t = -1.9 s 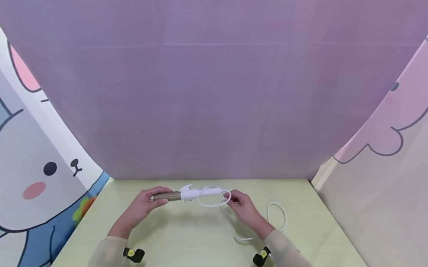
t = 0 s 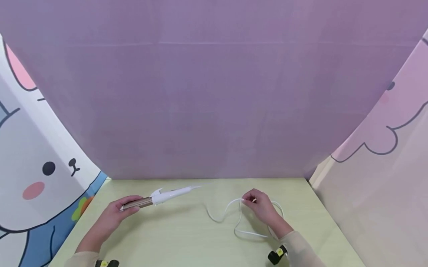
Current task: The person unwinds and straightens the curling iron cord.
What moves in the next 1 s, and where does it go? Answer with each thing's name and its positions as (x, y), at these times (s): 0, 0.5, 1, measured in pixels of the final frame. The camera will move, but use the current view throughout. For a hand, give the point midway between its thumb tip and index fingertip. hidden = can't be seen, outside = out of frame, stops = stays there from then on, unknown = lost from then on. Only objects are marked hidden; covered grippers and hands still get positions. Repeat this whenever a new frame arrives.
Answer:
white curling iron with metal barrel: (158, 198) (142, 208) (142, 210)
left hand: (139, 203) (125, 214) (125, 214)

